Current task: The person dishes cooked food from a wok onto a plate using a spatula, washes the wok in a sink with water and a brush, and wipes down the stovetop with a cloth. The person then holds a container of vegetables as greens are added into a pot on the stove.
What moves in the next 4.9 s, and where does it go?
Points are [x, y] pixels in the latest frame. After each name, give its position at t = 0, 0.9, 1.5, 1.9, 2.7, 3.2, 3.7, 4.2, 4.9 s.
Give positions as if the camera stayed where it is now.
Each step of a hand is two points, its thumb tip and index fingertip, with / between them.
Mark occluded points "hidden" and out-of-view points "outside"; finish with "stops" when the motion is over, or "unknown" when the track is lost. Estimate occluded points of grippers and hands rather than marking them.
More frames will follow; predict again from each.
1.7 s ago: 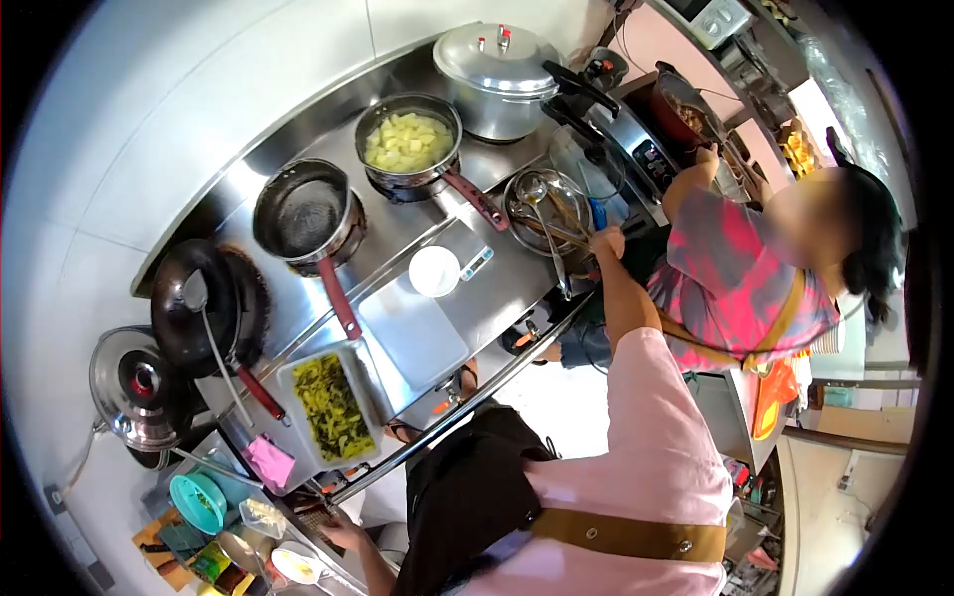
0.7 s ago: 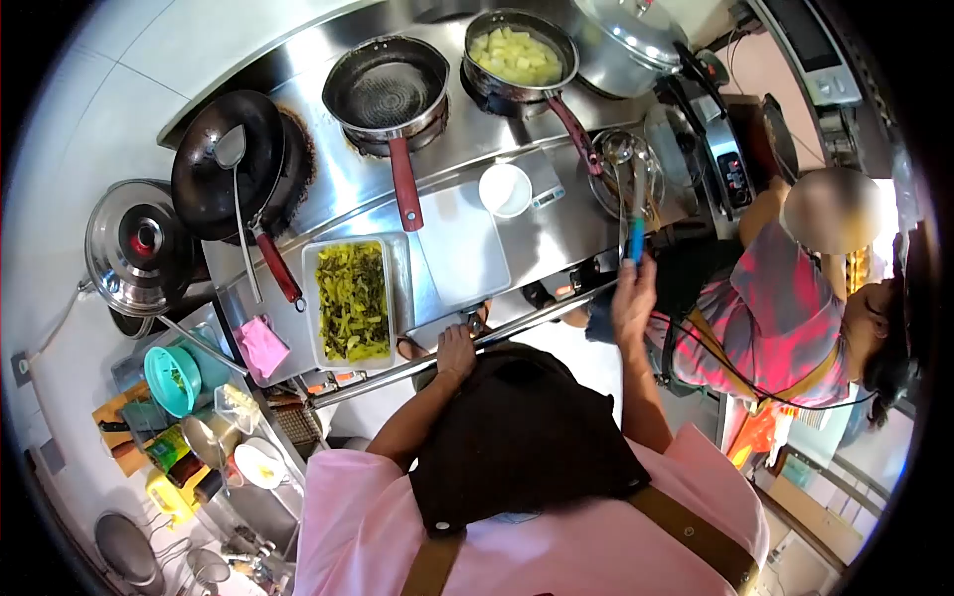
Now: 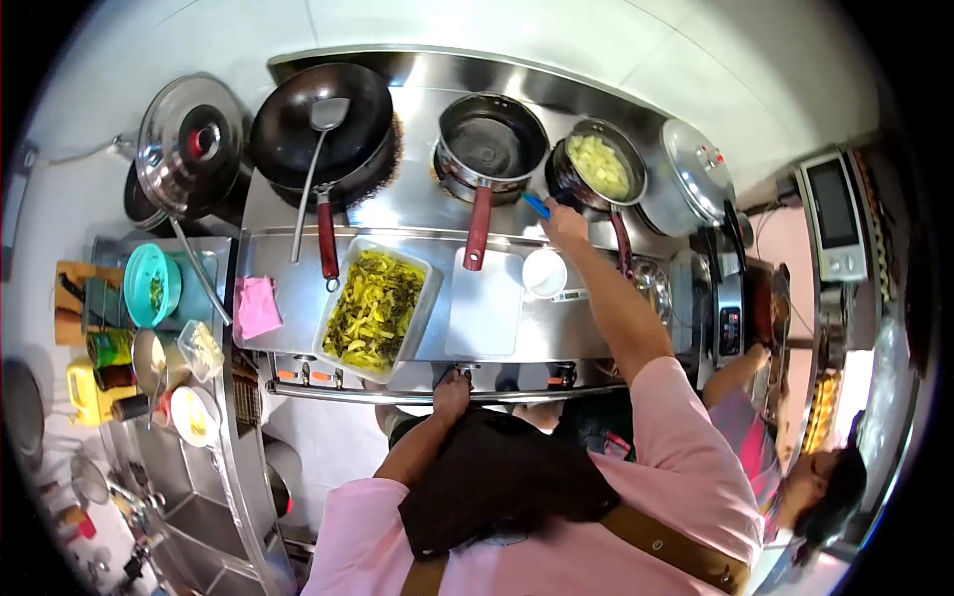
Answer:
blue-handled stove lighter: [532, 203] [457, 315] hidden hidden hidden hidden hidden hidden hidden
left hand: [467, 387]/[462, 383] [467, 389]/[463, 378] [316, 353]/[303, 331] [318, 339]/[317, 320] [308, 266]/[294, 251] [319, 343]/[319, 323] stops
right hand: [541, 220]/[546, 207] [453, 343]/[472, 329] [400, 304]/[407, 290] [349, 281]/[379, 271] [370, 300]/[386, 289] [349, 353]/[343, 311] [359, 344]/[341, 305] [365, 313]/[355, 277] [361, 269]/[378, 266]

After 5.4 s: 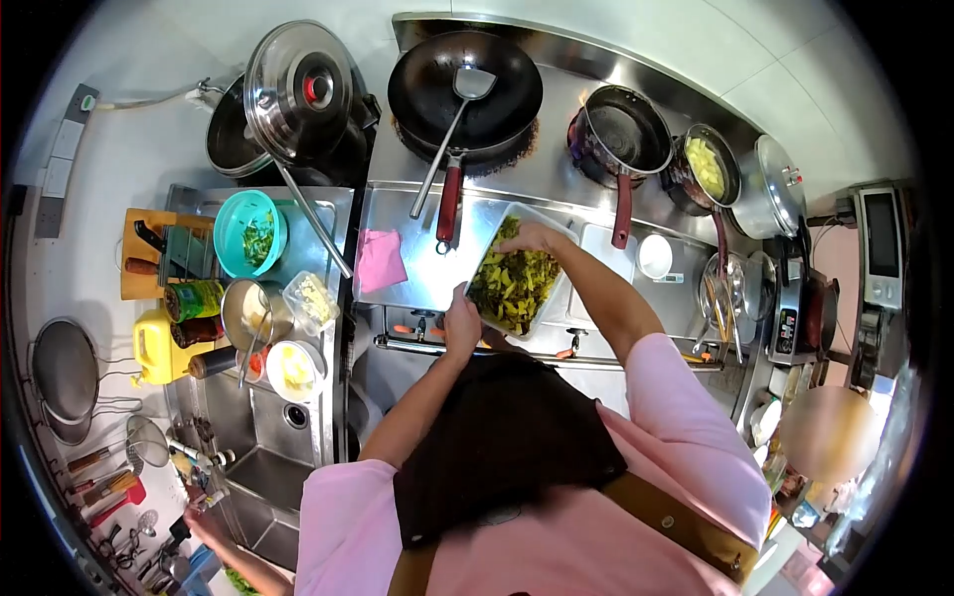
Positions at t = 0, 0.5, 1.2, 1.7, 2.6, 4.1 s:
clear plastic container of pickled greens: [517, 273] [517, 273] [521, 270] [530, 254] [532, 256] [529, 277]
handful of pickled greens: hidden hidden hidden [538, 220] [572, 198] [612, 127]
left hand: [468, 301]/[463, 285] [469, 302]/[464, 286] [469, 301]/[465, 284] [484, 286]/[481, 266] [485, 286]/[481, 264] [479, 313]/[478, 289]
right hand: [495, 250]/[510, 245] [498, 254]/[499, 253] [496, 263]/[518, 246] [524, 232]/[545, 222] [567, 195]/[568, 180] [624, 117]/[622, 112]

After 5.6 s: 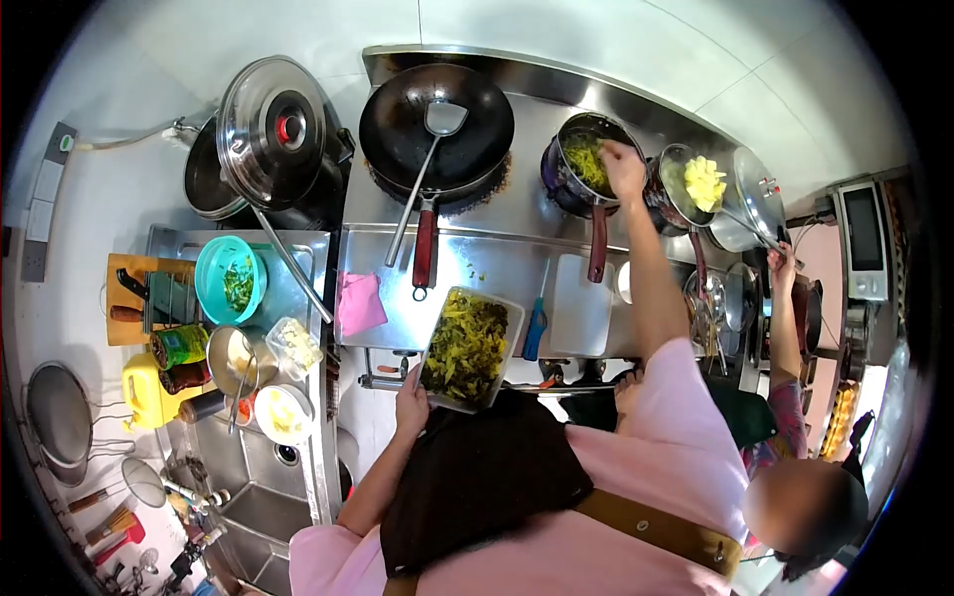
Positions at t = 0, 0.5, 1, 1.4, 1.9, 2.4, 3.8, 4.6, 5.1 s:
clear plastic container of pickled greens: [468, 350] [462, 350] [463, 349] [468, 342] [502, 312] [503, 309] [515, 294] stops
handful of pickled greens: hidden hidden hidden hidden hidden hidden [520, 270] [575, 238] [708, 117]
left hand: [419, 390]/[420, 365] [415, 393]/[414, 367] [415, 393]/[415, 369] [421, 383]/[421, 359] [455, 348]/[454, 325] [455, 348]/[455, 324] [469, 331]/[472, 303] stops
right hand: [608, 149]/[609, 145] [483, 280]/[472, 263] [485, 265]/[487, 262] [584, 179]/[584, 174] [508, 300]/[511, 280] [488, 325]/[483, 287] [512, 288]/[525, 261] [581, 232]/[585, 209] [730, 95]/[711, 93]

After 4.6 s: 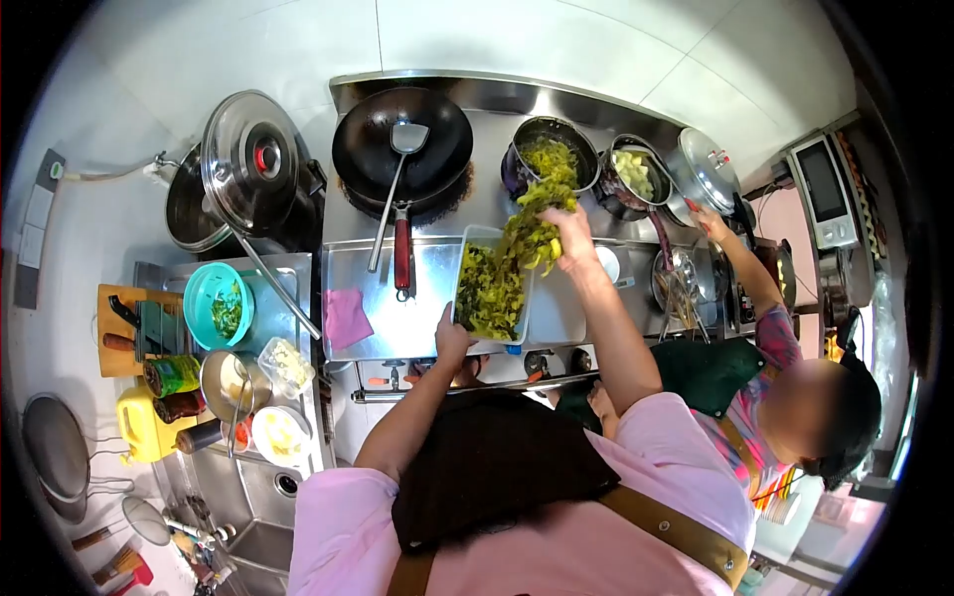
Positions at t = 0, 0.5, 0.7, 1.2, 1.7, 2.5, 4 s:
handful of pickled greens: [538, 221] [637, 93] [623, 89] [554, 161] stops
right hand: [541, 211]/[543, 192] [651, 70]/[635, 73] [636, 62]/[624, 66] [565, 142]/[570, 133] [609, 161]/[607, 161] [587, 170]/[588, 166] [480, 305]/[472, 282]

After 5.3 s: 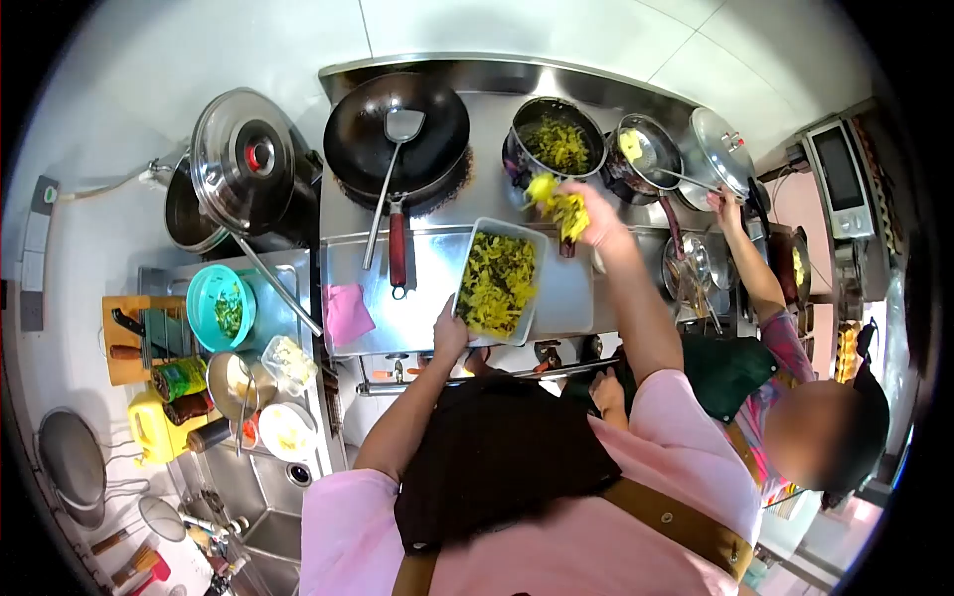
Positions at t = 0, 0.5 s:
handful of pickled greens: [559, 207] [559, 142]
right hand: [562, 182]/[550, 185] [579, 107]/[578, 103]

